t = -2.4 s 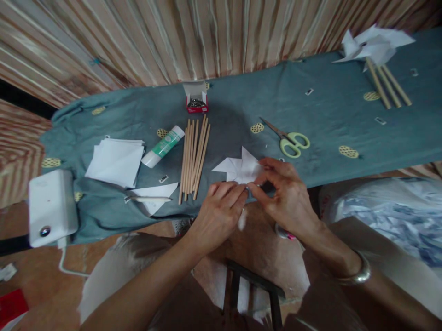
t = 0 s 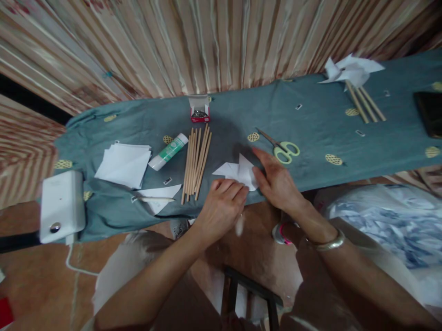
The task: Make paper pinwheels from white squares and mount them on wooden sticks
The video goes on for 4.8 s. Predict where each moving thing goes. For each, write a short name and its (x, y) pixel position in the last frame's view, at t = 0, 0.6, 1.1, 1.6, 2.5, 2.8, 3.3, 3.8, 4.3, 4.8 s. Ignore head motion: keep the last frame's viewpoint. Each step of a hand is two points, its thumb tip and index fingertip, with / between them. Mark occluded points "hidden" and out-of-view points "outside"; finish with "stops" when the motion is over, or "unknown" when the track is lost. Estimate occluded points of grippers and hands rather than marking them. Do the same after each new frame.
white folded paper pinwheel: (240, 179) (246, 178) (249, 183) (248, 183) (249, 177) stops
left hand: (246, 199)/(248, 191) (245, 198)/(247, 195) (247, 202)/(249, 191) (248, 200)/(252, 193) (247, 202)/(257, 185) stops
right hand: (254, 169)/(248, 151) (252, 158)/(243, 159) (268, 177)/(267, 180) (263, 199)/(257, 189) (259, 183)/(258, 186) stops

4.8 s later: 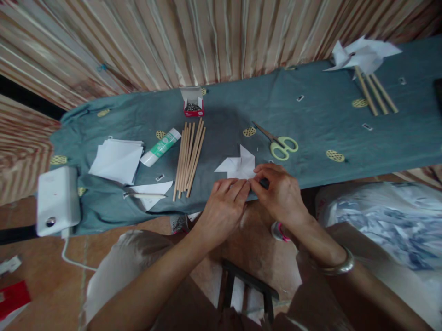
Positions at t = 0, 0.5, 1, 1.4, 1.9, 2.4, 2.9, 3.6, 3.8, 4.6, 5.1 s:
left hand: (245, 201)/(251, 184) (246, 199)/(250, 186) (246, 199)/(249, 186) (246, 200)/(248, 188) (247, 201)/(248, 191) (222, 192)/(225, 182) (214, 191)/(215, 181) (222, 186)/(225, 170) (222, 184)/(221, 165) (231, 194)/(242, 181) (234, 195)/(242, 182)
right hand: (254, 178)/(253, 183) (253, 178)/(253, 183) (252, 177)/(252, 181) (252, 179)/(239, 175) (247, 180)/(237, 178) (249, 178)/(236, 179) (254, 174)/(249, 161) (248, 184)/(251, 186) (247, 182)/(249, 183) (246, 179)/(248, 183) (246, 179)/(249, 184)

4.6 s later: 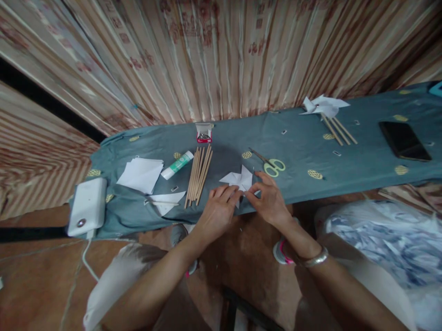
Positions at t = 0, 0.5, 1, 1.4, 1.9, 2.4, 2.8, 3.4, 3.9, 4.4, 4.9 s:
left hand: (234, 203)/(243, 193) (236, 204)/(243, 194) (237, 203)/(244, 194) (238, 204)/(246, 192) (236, 204)/(247, 189) (237, 204)/(247, 190) (236, 206)/(247, 191) (222, 195)/(224, 181) (219, 187)/(214, 178) (226, 181)/(229, 178) (238, 183)/(229, 173)
right hand: (246, 191)/(248, 195) (246, 191)/(248, 195) (247, 190)/(248, 195) (249, 190)/(249, 195) (250, 189)/(249, 196) (251, 187)/(247, 186) (252, 190)/(239, 187) (246, 196)/(239, 187) (245, 189)/(237, 187) (243, 185)/(235, 184) (244, 197)/(235, 182)

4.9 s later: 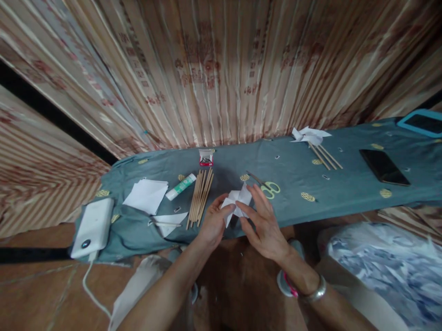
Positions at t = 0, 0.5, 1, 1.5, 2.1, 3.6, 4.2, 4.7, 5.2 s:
white folded paper pinwheel: (236, 204) (235, 201) (233, 201) (239, 205) (239, 206) (172, 177) (161, 173) stops
left hand: (238, 205)/(230, 195) (235, 203)/(220, 186) (233, 202)/(218, 184) (240, 207)/(221, 185) (240, 208)/(221, 184) (171, 179)/(168, 172) (158, 174)/(156, 169) stops
right hand: (244, 219)/(236, 205) (242, 216)/(233, 205) (247, 208)/(246, 189) (241, 205)/(247, 188) (237, 207)/(244, 193) (219, 174)/(217, 175) (205, 162)/(206, 162) (206, 160)/(206, 162) (211, 158)/(208, 161)

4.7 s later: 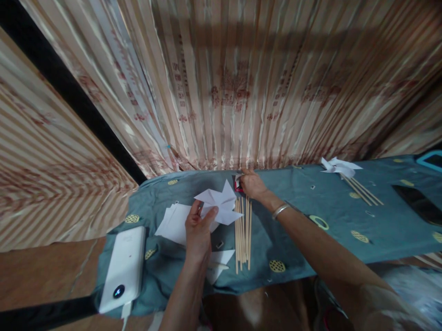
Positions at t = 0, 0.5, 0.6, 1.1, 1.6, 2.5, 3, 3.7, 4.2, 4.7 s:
white folded paper pinwheel: (220, 204) (222, 207) (224, 208) (239, 217) (248, 219) (272, 221) (292, 229) (290, 232) stops
small metal thumbtack: hidden (245, 182) (247, 183) hidden hidden (300, 226) (293, 233) stops
left hand: (220, 207)/(210, 197) (222, 209)/(212, 198) (224, 210)/(213, 199) (240, 220)/(228, 205) (250, 223)/(238, 208) (272, 224)/(261, 210) (295, 231)/(284, 216) (296, 233)/(284, 219) stops
right hand: (243, 184)/(240, 185) (248, 182)/(245, 185) (249, 182)/(247, 185) (274, 224)/(273, 230) (283, 229)/(277, 228) (302, 231)/(298, 230) (299, 238)/(297, 236) stops

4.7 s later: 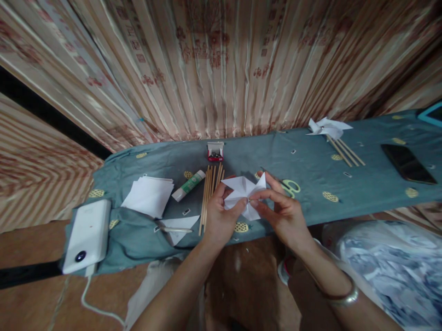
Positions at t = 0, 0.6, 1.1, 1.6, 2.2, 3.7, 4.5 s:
right hand: (252, 201)/(250, 201) (251, 202)/(250, 203) (252, 201)/(252, 202) (254, 200)/(267, 172) (253, 202)/(261, 182) (255, 200)/(260, 185) (253, 202)/(256, 188)

